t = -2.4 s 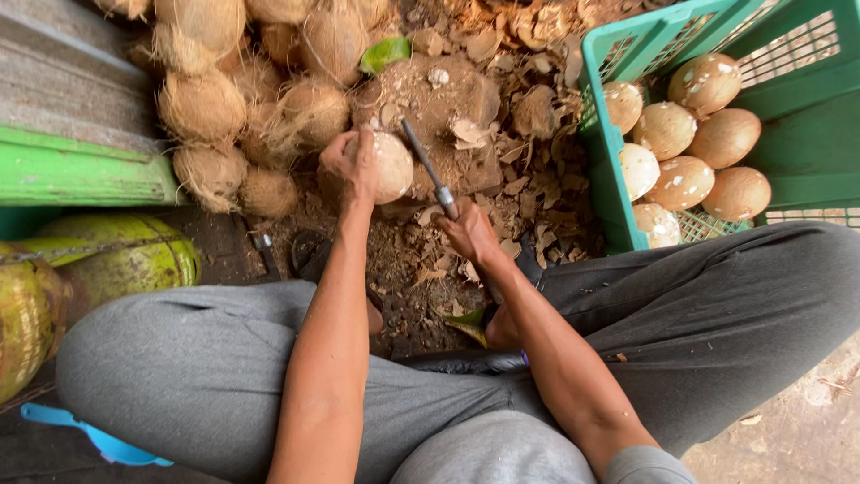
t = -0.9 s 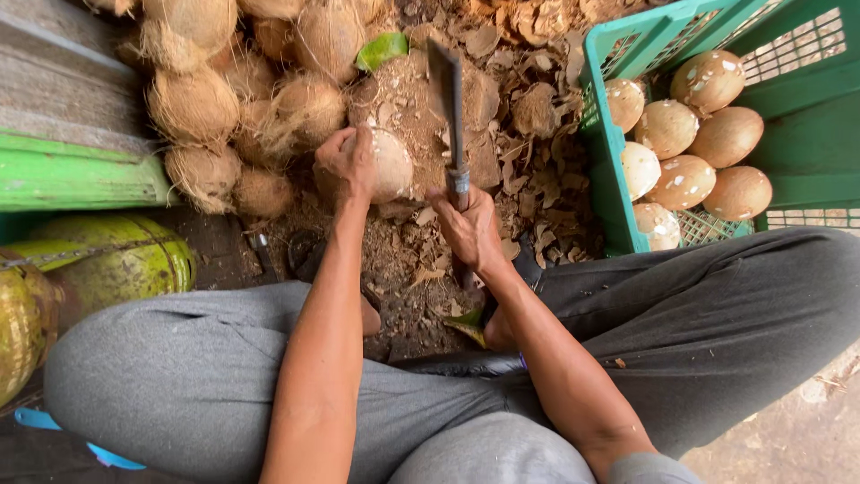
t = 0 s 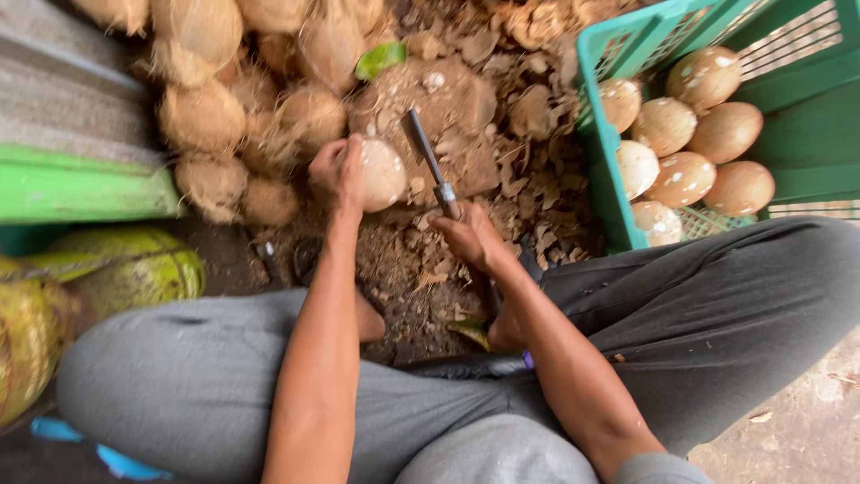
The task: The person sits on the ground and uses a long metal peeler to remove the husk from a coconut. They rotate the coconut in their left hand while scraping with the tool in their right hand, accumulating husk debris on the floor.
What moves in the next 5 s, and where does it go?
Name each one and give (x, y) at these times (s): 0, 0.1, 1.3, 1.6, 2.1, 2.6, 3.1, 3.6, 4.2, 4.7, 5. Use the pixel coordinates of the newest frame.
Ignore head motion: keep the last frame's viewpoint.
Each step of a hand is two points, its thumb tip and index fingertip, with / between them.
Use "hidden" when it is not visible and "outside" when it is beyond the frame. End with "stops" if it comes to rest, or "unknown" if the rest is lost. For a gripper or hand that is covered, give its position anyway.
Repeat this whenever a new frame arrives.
metal cleaver with dark handle: (442, 188) (444, 187) (440, 190) (440, 182) (438, 191) (441, 188) (465, 178) (430, 200) (443, 188) (461, 178) (437, 193)
pale peeled coconut: (374, 175) (365, 184) (370, 172) (379, 170) (379, 169) (384, 164) (375, 181) (385, 171) (390, 163) (389, 170) (383, 174)
left hand: (354, 138)/(352, 146) (353, 137)/(349, 150) (380, 149)/(348, 145) (368, 138)/(353, 153) (373, 140)/(357, 147) (372, 131)/(347, 148) (374, 154)/(356, 150) (364, 138)/(371, 152) (372, 130)/(376, 141) stops
right hand: (426, 221)/(440, 233) (434, 211)/(443, 222) (434, 222)/(442, 233) (429, 206)/(444, 224) (437, 222)/(441, 233) (434, 210)/(443, 225) (459, 207)/(467, 219) (427, 216)/(441, 232) (434, 209)/(455, 228) (445, 203)/(462, 222) (429, 209)/(443, 228)

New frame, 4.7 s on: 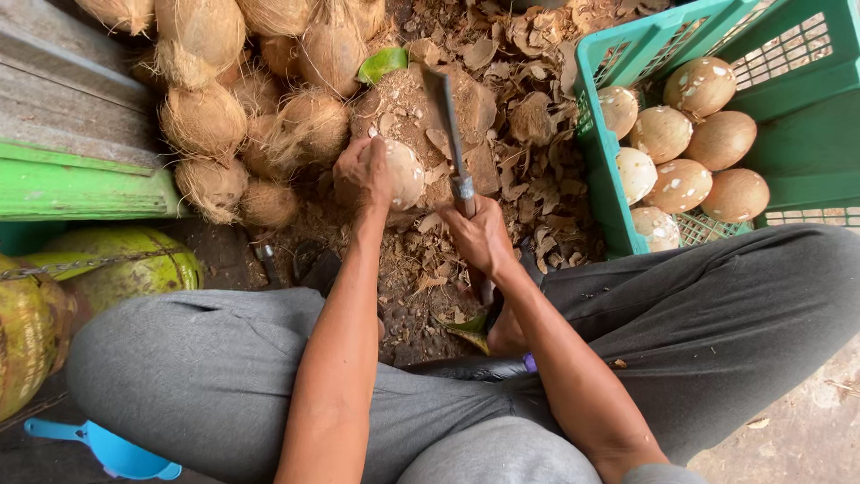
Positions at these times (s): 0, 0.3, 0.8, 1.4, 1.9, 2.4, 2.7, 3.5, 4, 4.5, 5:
metal cleaver with dark handle: (461, 179) (438, 195) (442, 188) (447, 187) (449, 188) (435, 197) (436, 200) (447, 184) (434, 186) (437, 194) (437, 194)
left hand: (377, 132)/(380, 143) (378, 131)/(379, 140) (380, 129)/(381, 145) (375, 130)/(379, 154) (364, 131)/(353, 157) (367, 136)/(367, 153) (375, 139)/(362, 146) (358, 131)/(370, 148) (369, 130)/(373, 140) (392, 149)/(357, 127) (379, 128)/(368, 139)
right hand: (445, 203)/(463, 222) (429, 210)/(444, 229) (434, 204)/(442, 223) (436, 221)/(445, 233) (436, 215)/(442, 232) (432, 219)/(436, 231) (425, 233)/(443, 249) (438, 207)/(448, 223) (444, 210)/(441, 220) (430, 226)/(448, 238) (429, 215)/(447, 230)

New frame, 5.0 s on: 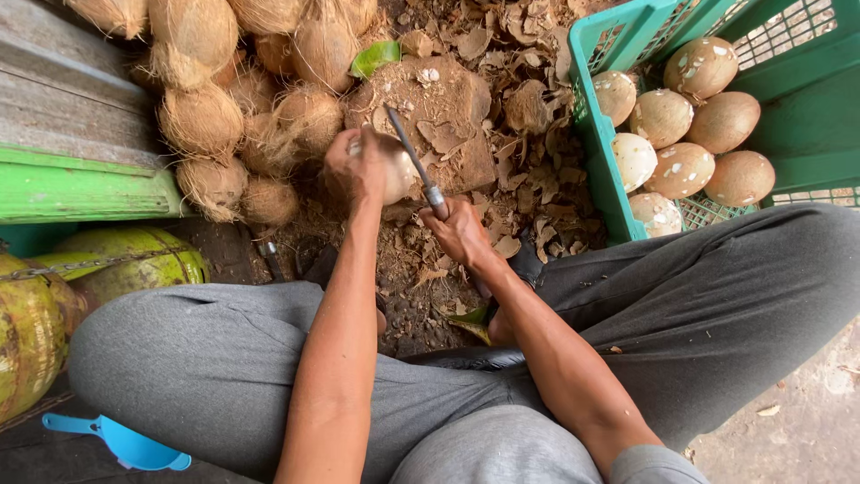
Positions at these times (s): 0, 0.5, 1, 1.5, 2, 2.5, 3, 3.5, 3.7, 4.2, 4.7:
metal cleaver with dark handle: (431, 191) (435, 190) (452, 173) (445, 184) (430, 186) (430, 190) (436, 185) (421, 201) (437, 186) stops
pale peeled coconut: (378, 169) (377, 175) (378, 172) (379, 176) (376, 175) (373, 173) (363, 178) (352, 178) (364, 170) (378, 173) (379, 169)
left hand: (372, 125)/(362, 137) (365, 130)/(367, 142) (364, 128)/(364, 139) (359, 135)/(363, 144) (359, 137)/(358, 152) (365, 142)/(356, 151) (372, 155)/(348, 144) (358, 149)/(338, 158) (372, 161)/(349, 139) (366, 134)/(365, 140) (370, 134)/(365, 136)
right hand: (425, 212)/(442, 227) (435, 208)/(439, 220) (436, 197)/(438, 206) (429, 211)/(442, 227) (418, 217)/(427, 230) (425, 220)/(434, 234) (421, 211)/(438, 224) (410, 229)/(426, 235) (424, 216)/(430, 226) (432, 212)/(440, 229) (431, 210)/(443, 226)

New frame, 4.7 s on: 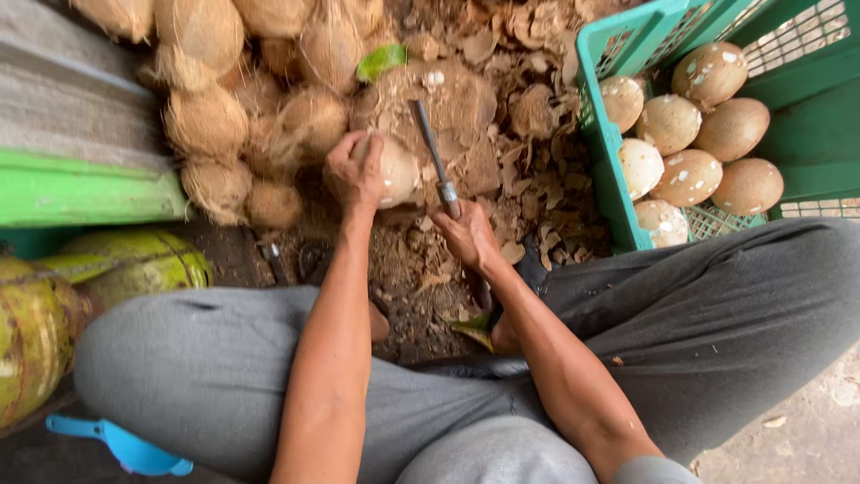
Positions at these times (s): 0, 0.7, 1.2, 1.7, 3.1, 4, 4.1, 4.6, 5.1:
metal cleaver with dark handle: (445, 187) (466, 173) (463, 173) (424, 201) (438, 179) (460, 184) (479, 175) (430, 201) (431, 199)
pale peeled coconut: (383, 169) (383, 166) (374, 179) (376, 178) (379, 167) (378, 192) (379, 188) (377, 179) (377, 178)
left hand: (375, 134)/(370, 136) (369, 133)/(367, 142) (365, 151)/(364, 144) (351, 134)/(361, 151) (361, 137)/(364, 152) (371, 167)/(366, 157) (363, 160)/(367, 162) (359, 139)/(358, 170) (355, 137)/(359, 168)
right hand: (435, 211)/(447, 227) (437, 198)/(448, 220) (445, 197)/(456, 213) (414, 224)/(437, 239) (423, 206)/(439, 222) (451, 203)/(462, 223) (463, 202)/(462, 215) (434, 221)/(436, 232) (428, 218)/(440, 230)

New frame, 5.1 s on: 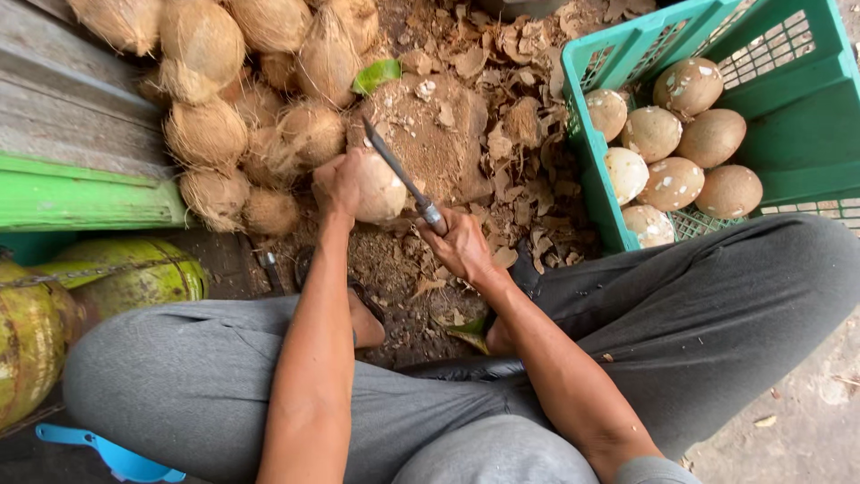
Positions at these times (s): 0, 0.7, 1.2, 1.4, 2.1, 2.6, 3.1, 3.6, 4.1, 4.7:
metal cleaver with dark handle: (425, 206) (449, 203) (428, 203) (436, 199) (423, 203) (418, 207) (439, 201) (453, 204) (516, 260) (509, 251)
pale peeled coconut: (372, 186) (372, 195) (374, 186) (372, 182) (368, 175) (649, 120) (722, 169) (667, 174) stops
small brown fibrous coconut: (271, 212) (271, 212) (271, 212) (271, 212) (271, 212) (271, 212) (271, 212) (271, 212) (313, 184) (331, 192)
left hand: (351, 147)/(354, 177) (359, 152)/(354, 165) (359, 157)/(359, 175) (355, 147)/(359, 160) (325, 157)/(326, 153) (605, 99)/(577, 105) (634, 191)/(618, 160) (308, 171)/(305, 177) (316, 160)/(318, 170) (331, 165)/(338, 173)
right hand: (423, 224)/(434, 235) (439, 217)/(449, 234) (425, 216)/(439, 235) (433, 226)/(440, 239) (424, 229)/(434, 238) (420, 229)/(433, 234) (438, 221)/(446, 233) (450, 223)/(458, 239) (500, 273)/(513, 301) (493, 267)/(505, 295)

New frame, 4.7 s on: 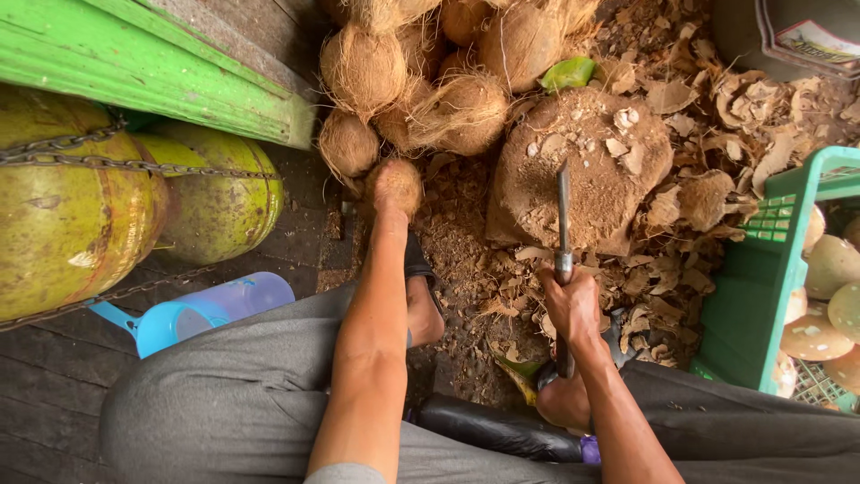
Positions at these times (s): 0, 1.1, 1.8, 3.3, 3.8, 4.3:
metal cleaver with dark handle: (563, 257) (537, 174) (513, 198) (497, 197) (488, 196) (612, 112)
small brown fibrous coconut: (394, 187) (430, 186) (446, 180) (444, 176) (437, 168) (436, 168)
left hand: (391, 164)/(394, 173) (421, 150)/(386, 140) (431, 134)/(432, 150) (427, 145)/(431, 150) (437, 141)/(429, 149) (419, 134)/(418, 145)
right hand: (546, 270)/(555, 299) (511, 193)/(515, 201) (500, 212)/(501, 226) (481, 220)/(496, 242) (475, 231)/(482, 234) (561, 167)/(571, 147)

